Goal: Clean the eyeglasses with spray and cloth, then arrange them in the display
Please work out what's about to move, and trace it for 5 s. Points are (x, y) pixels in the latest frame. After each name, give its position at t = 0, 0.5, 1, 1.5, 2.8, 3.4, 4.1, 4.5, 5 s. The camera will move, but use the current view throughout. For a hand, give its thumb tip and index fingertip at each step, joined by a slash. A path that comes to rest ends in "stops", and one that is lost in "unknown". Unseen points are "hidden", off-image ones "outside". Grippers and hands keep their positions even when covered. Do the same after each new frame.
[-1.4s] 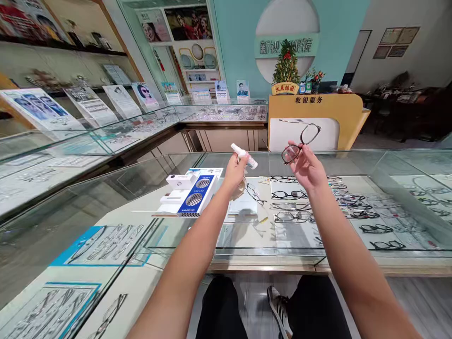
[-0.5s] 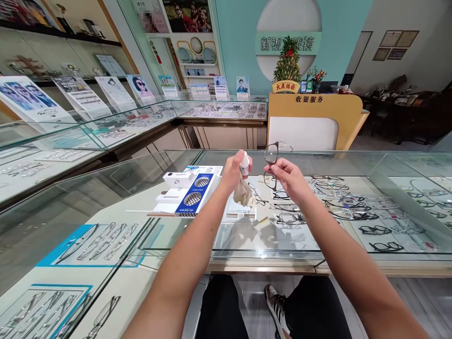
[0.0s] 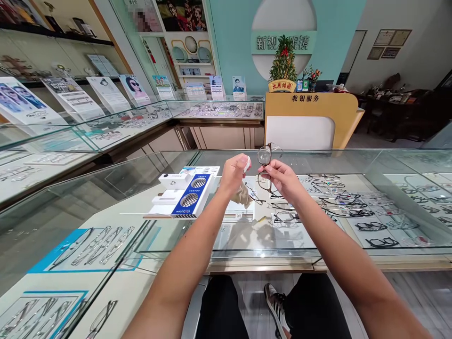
dark round-framed eyeglasses: (265, 168) (271, 162) (272, 162) (272, 161) (267, 165) (267, 165) (263, 171) stops
small white spray bottle: (246, 164) (254, 172) (231, 155) (233, 165) (232, 159) stops
beige cleaning cloth: (241, 194) (244, 198) (231, 190) (231, 192) (245, 190) (246, 190) (246, 173) (248, 174) (251, 173)
left hand: (249, 154)/(248, 170) (263, 168)/(255, 177) (235, 159)/(233, 160) (240, 170)/(234, 172) (266, 164)/(256, 166) (265, 163)/(255, 166) (246, 147)/(242, 155) (245, 147)/(242, 156) (247, 150)/(243, 161)
right hand: (265, 167)/(270, 173) (273, 159)/(274, 167) (275, 160)/(276, 165) (275, 160)/(276, 165) (271, 163)/(272, 170) (270, 164)/(270, 170) (265, 169)/(268, 175) (261, 172)/(263, 178) (260, 171)/(261, 178)

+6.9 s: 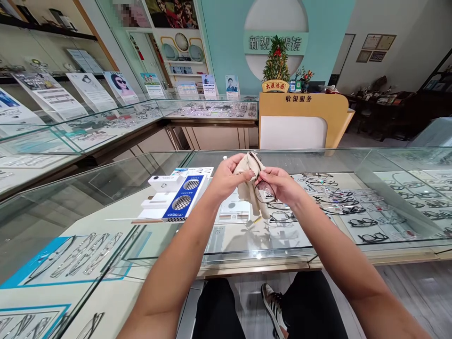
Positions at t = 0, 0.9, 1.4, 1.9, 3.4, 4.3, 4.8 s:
dark round-framed eyeglasses: (260, 177) (261, 178) (258, 178) (270, 158) (265, 161) (268, 160) (270, 158)
beige cleaning cloth: (249, 183) (249, 179) (248, 180) (261, 187) stops
left hand: (260, 176)/(254, 164) (260, 176)/(256, 165) (248, 153)/(247, 169) (262, 162)/(261, 176) (268, 165)/(260, 173) (270, 169)/(265, 169) (264, 165)/(268, 169)
right hand: (258, 173)/(256, 180) (259, 172)/(258, 179) (256, 174)/(255, 181) (272, 157)/(272, 165) (266, 161)/(266, 168) (270, 161)/(269, 165) (271, 158)/(274, 163)

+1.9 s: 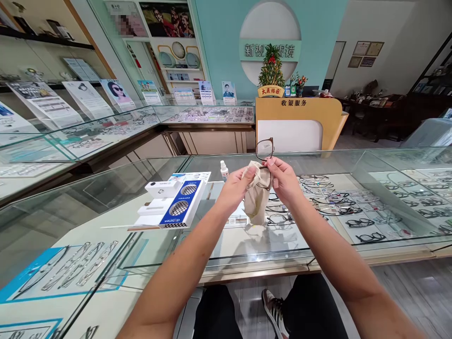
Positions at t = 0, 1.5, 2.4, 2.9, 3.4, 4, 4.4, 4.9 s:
beige cleaning cloth: (256, 190) (255, 192) (255, 188) (257, 189) (254, 192) (251, 191) (216, 202) (212, 198)
left hand: (257, 166)/(257, 180) (263, 168)/(257, 176) (265, 172)/(261, 172) (260, 169)/(264, 172) (256, 165)/(254, 176) (245, 157)/(249, 165) (215, 159)/(216, 161) (219, 158)/(215, 157)
right hand: (267, 161)/(267, 168) (261, 165)/(261, 171) (265, 164)/(265, 168) (266, 162)/(269, 166) (258, 168)/(261, 172) (277, 154)/(275, 160) (276, 155)/(274, 162) (276, 160)/(274, 168)

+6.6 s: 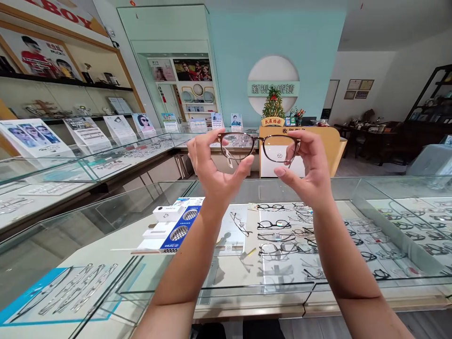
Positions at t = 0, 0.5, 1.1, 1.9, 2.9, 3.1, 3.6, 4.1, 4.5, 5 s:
left hand: (252, 158)/(225, 132) (258, 158)/(237, 137) (261, 156)/(240, 133) (260, 157)/(238, 133) (259, 155)/(242, 138) (260, 156)/(241, 137) (264, 160)/(242, 137) (258, 159)/(239, 133) (256, 156)/(232, 130) (257, 160)/(231, 133)
right hand: (271, 169)/(285, 134) (279, 162)/(292, 140) (284, 157)/(294, 137) (281, 157)/(286, 141) (282, 154)/(289, 133) (278, 157)/(283, 143) (280, 159)/(286, 146) (282, 154)/(288, 132) (280, 155)/(286, 129) (296, 144)/(289, 135)

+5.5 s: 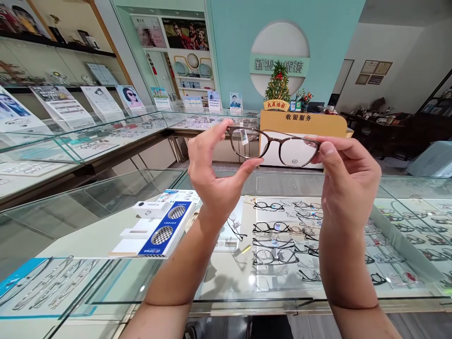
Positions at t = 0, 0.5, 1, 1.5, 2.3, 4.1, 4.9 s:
dark round-framed eyeglasses: (273, 147) (276, 148) (277, 147) (276, 146) (268, 148) (270, 207) (270, 208)
right hand: (320, 143)/(313, 142) (324, 144)/(316, 143) (327, 143)/(316, 142) (323, 143)/(317, 144) (312, 145)/(308, 152) (273, 213)/(271, 214) (273, 220)/(275, 225)

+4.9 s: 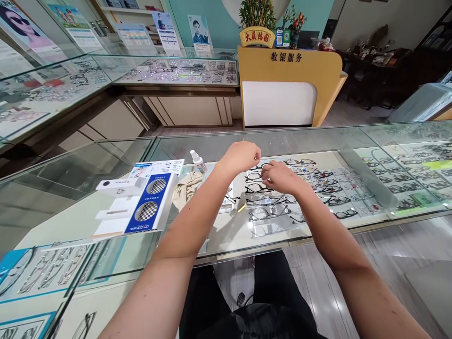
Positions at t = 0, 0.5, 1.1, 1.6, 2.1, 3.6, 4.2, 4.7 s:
dark round-framed eyeglasses: (260, 169) (263, 167) (241, 153) (248, 161) (251, 162) (243, 156) (251, 157) (253, 161)
left hand: (253, 161)/(256, 164) (259, 169)/(259, 169) (246, 154)/(241, 154) (251, 168)/(247, 165) (253, 171)/(250, 165) (249, 165)/(244, 161) (256, 173)/(240, 163) (257, 176)/(239, 160)
right hand: (264, 181)/(265, 186) (280, 156)/(273, 156) (272, 163)/(272, 164) (250, 168)/(251, 170) (252, 169)/(255, 169) (265, 163)/(266, 141) (251, 168)/(246, 165) (250, 167)/(250, 170)

